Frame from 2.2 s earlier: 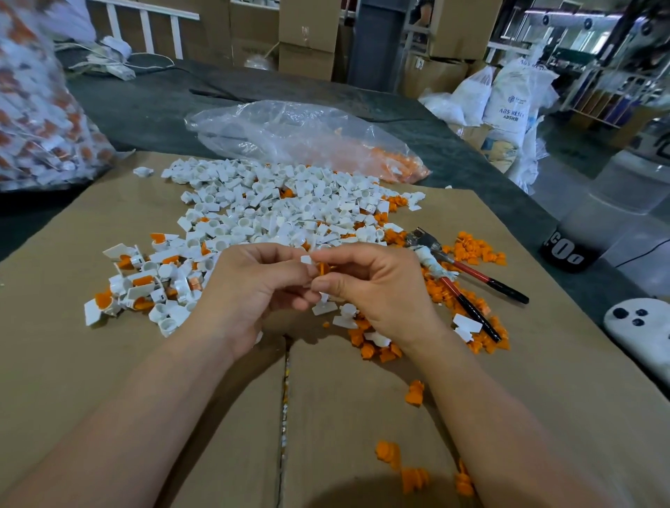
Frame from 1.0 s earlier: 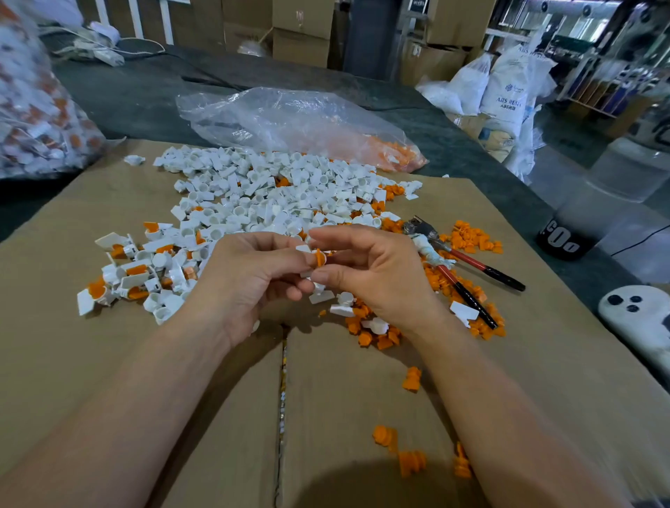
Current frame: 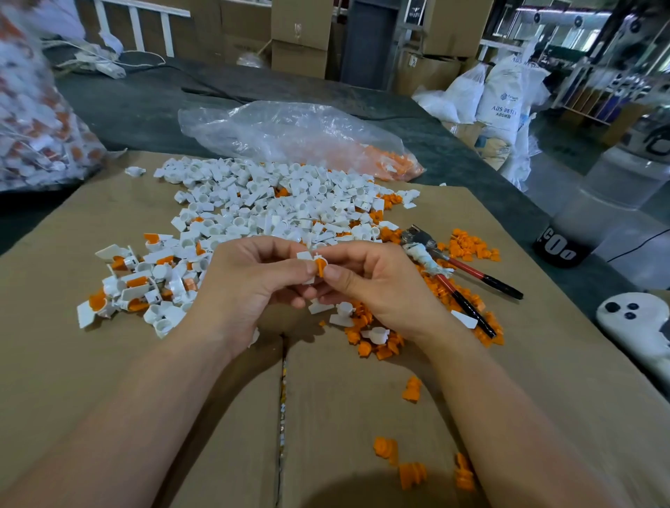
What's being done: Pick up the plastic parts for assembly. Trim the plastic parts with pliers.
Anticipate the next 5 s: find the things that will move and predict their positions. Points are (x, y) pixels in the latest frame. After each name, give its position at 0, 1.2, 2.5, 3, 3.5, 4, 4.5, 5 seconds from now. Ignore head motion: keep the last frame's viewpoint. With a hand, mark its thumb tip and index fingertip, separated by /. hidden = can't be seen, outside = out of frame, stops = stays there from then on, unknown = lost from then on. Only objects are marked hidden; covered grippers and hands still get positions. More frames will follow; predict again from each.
pliers with red and black handles: (438, 265) (438, 265) (433, 224) (361, 255) (350, 259) (347, 264) (346, 260) (418, 244)
white and orange plastic clip: (315, 264) (314, 259) (303, 240) (287, 222) (286, 223) (278, 228) (281, 226) hidden
left hand: (318, 269)/(313, 262) (315, 262)/(311, 258) (309, 245)/(303, 239) (289, 227)/(286, 222) (290, 228)/(287, 223) (285, 233)/(283, 228) (282, 229)/(279, 220) (218, 229)/(232, 208)
right hand: (320, 269)/(305, 255) (328, 259)/(318, 249) (430, 248)/(425, 229) (361, 269)/(357, 227) (358, 282)/(352, 264) (354, 285)/(355, 281) (351, 283)/(356, 277) (405, 267)/(422, 236)

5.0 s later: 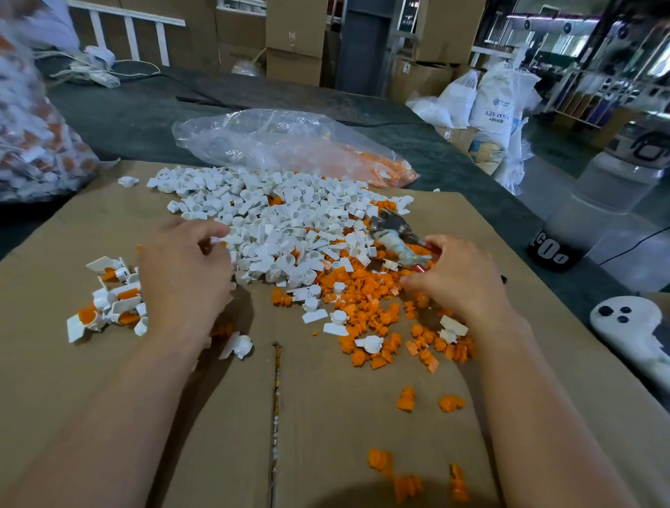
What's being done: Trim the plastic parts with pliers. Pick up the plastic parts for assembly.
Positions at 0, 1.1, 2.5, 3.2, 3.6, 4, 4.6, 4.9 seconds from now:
pliers with red and black handles: (410, 252) (433, 264) (427, 276) stops
white plastic housing: hidden (264, 279) (310, 277) (325, 285) (322, 267) (313, 267) stops
left hand: (210, 240)/(224, 218) (265, 275)/(277, 273) (308, 271)/(310, 272) (314, 281)/(326, 278) (326, 270)/(317, 270) (318, 276)/(312, 272) (317, 274)/(322, 275) (316, 275)/(317, 277)
right hand: (398, 274)/(415, 243) (411, 279)/(436, 253) (359, 282)/(357, 282) (330, 268)/(334, 269) (333, 257)/(337, 255) (322, 260)/(327, 259) (321, 275)/(330, 285) (320, 280)/(329, 285)

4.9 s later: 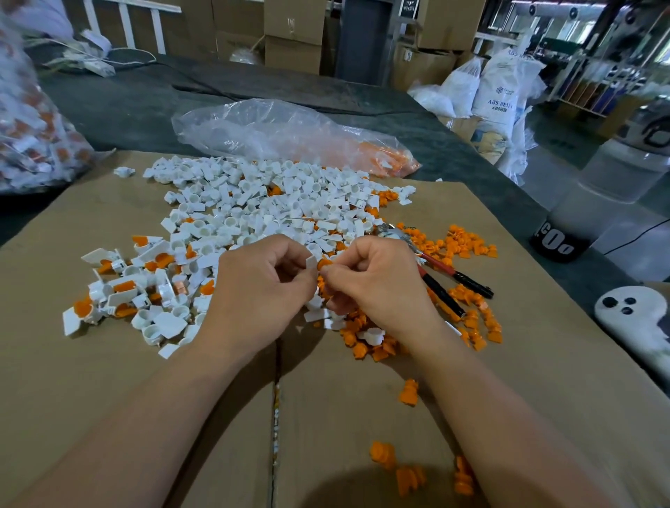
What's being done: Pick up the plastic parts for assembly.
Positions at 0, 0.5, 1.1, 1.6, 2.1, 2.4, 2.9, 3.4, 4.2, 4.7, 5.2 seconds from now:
left hand: (316, 266)/(318, 267) (316, 265)/(318, 267) (317, 268)/(320, 268) (331, 270)/(323, 267) (311, 263)/(300, 265) (321, 270)/(308, 275) (320, 269)/(311, 267) (316, 271)/(313, 273) (326, 273)/(320, 272) (320, 272)/(316, 271) (318, 271)/(307, 268)
right hand: (320, 272)/(330, 276) (315, 275)/(319, 240) (318, 281)/(317, 256) (320, 286)/(319, 257) (315, 283)/(309, 239) (319, 282)/(310, 252) (319, 275)/(317, 236) (316, 278)/(311, 239) (319, 280)/(319, 256) (318, 280)/(313, 244) (322, 280)/(314, 253)

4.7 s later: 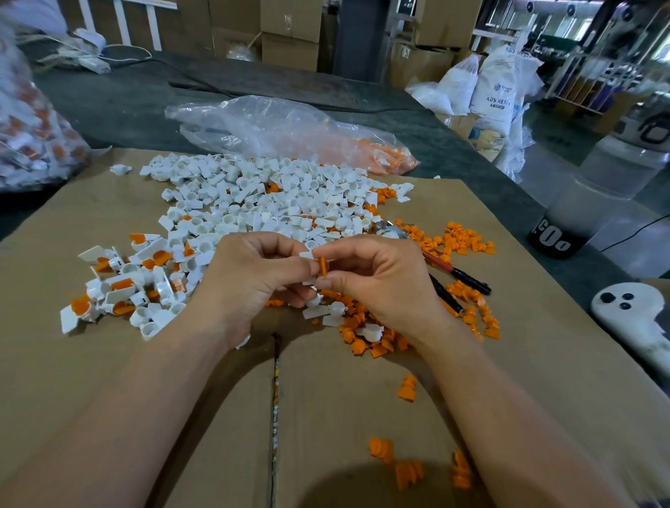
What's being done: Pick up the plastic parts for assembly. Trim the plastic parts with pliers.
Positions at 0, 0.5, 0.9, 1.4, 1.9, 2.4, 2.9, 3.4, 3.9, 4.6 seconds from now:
pliers with red and black handles: (430, 262) (430, 262) (430, 262) (430, 262) (430, 262) (412, 257) (413, 257) (423, 229) (363, 212) (329, 245)
white plastic housing: (310, 258) (306, 255) (307, 257) (308, 257) (310, 255) (307, 252) (309, 252) (309, 253) (274, 222) (255, 213)
orange plastic insert: (322, 266) (317, 260) (319, 263) (322, 264) (323, 264) (319, 259) (319, 260) (320, 259) (283, 217) (266, 210)
left hand: (318, 269)/(315, 267) (316, 267)/(305, 265) (315, 269)/(309, 268) (317, 269)/(313, 267) (318, 267)/(312, 265) (315, 263)/(309, 259) (317, 262)/(311, 260) (318, 264)/(310, 261) (282, 220)/(279, 221) (264, 210)/(263, 212)
right hand: (316, 276)/(311, 241) (321, 277)/(312, 249) (315, 276)/(310, 247) (318, 273)/(310, 240) (378, 237)/(380, 218) (394, 274)/(425, 254) (397, 281)/(428, 265) (417, 252)/(436, 232) (360, 243)/(370, 207) (328, 274)/(329, 235)

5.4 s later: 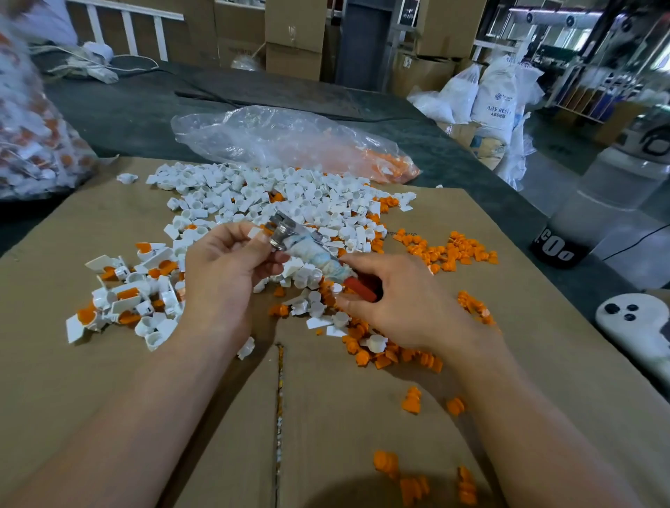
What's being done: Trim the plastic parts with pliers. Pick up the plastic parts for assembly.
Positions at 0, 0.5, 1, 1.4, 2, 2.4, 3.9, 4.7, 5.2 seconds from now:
pliers with red and black handles: (335, 269) (330, 264) (408, 238) (422, 253) (416, 263) (415, 262) (432, 272) stops
white plastic housing: (256, 233) (256, 228) (248, 231) (179, 228) hidden hidden hidden hidden hidden
orange plastic insert: (264, 229) (265, 225) (259, 232) (191, 227) hidden hidden hidden hidden hidden
white plastic housing: hidden hidden hidden hidden hidden (261, 278) (319, 262) (329, 275) (332, 300)
left hand: (269, 235)/(266, 234) (269, 232)/(264, 229) (254, 234)/(258, 219) (186, 236)/(183, 210) (250, 259)/(250, 249) (259, 275)/(263, 265) (316, 269)/(327, 246) (326, 282)/(335, 261) (332, 302)/(343, 286)
right hand: (330, 290)/(327, 246) (323, 290)/(326, 266) (396, 261)/(412, 229) (409, 269)/(439, 239) (399, 282)/(429, 251) (396, 278)/(428, 248) (355, 256)/(359, 252) (336, 275)/(353, 265) (337, 292)/(347, 279)

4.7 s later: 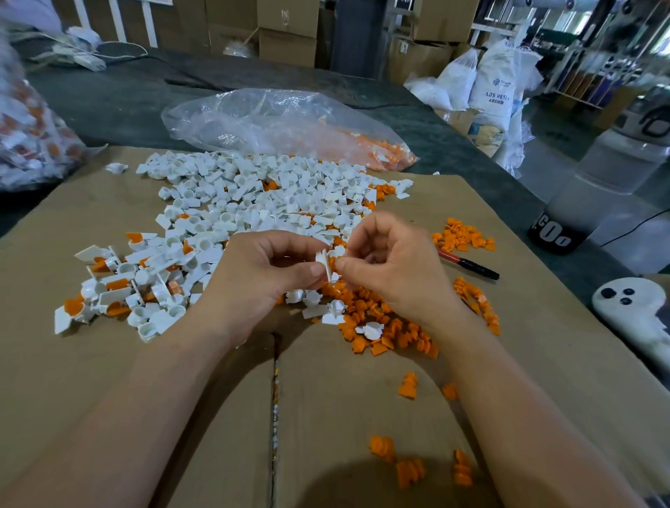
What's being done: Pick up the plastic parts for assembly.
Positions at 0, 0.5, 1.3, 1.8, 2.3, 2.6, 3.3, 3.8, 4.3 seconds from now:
white plastic housing: (323, 263) (327, 287) (320, 256) (321, 254) (310, 252) (301, 251) (307, 258) stops
orange plastic insert: hidden hidden (332, 256) (333, 255) (322, 259) stops
left hand: (321, 270)/(329, 248) (327, 290)/(338, 274) (322, 265)/(324, 248) (321, 263)/(330, 244) (318, 264)/(313, 262) (311, 263)/(307, 265) (315, 272)/(312, 269) stops
right hand: (332, 263)/(348, 252) (332, 280)/(342, 266) (330, 259)/(318, 239) (324, 262)/(324, 242) (312, 276)/(312, 248) (308, 281)/(301, 243) (317, 273)/(312, 231) (314, 278)/(313, 251) (314, 280)/(309, 246)

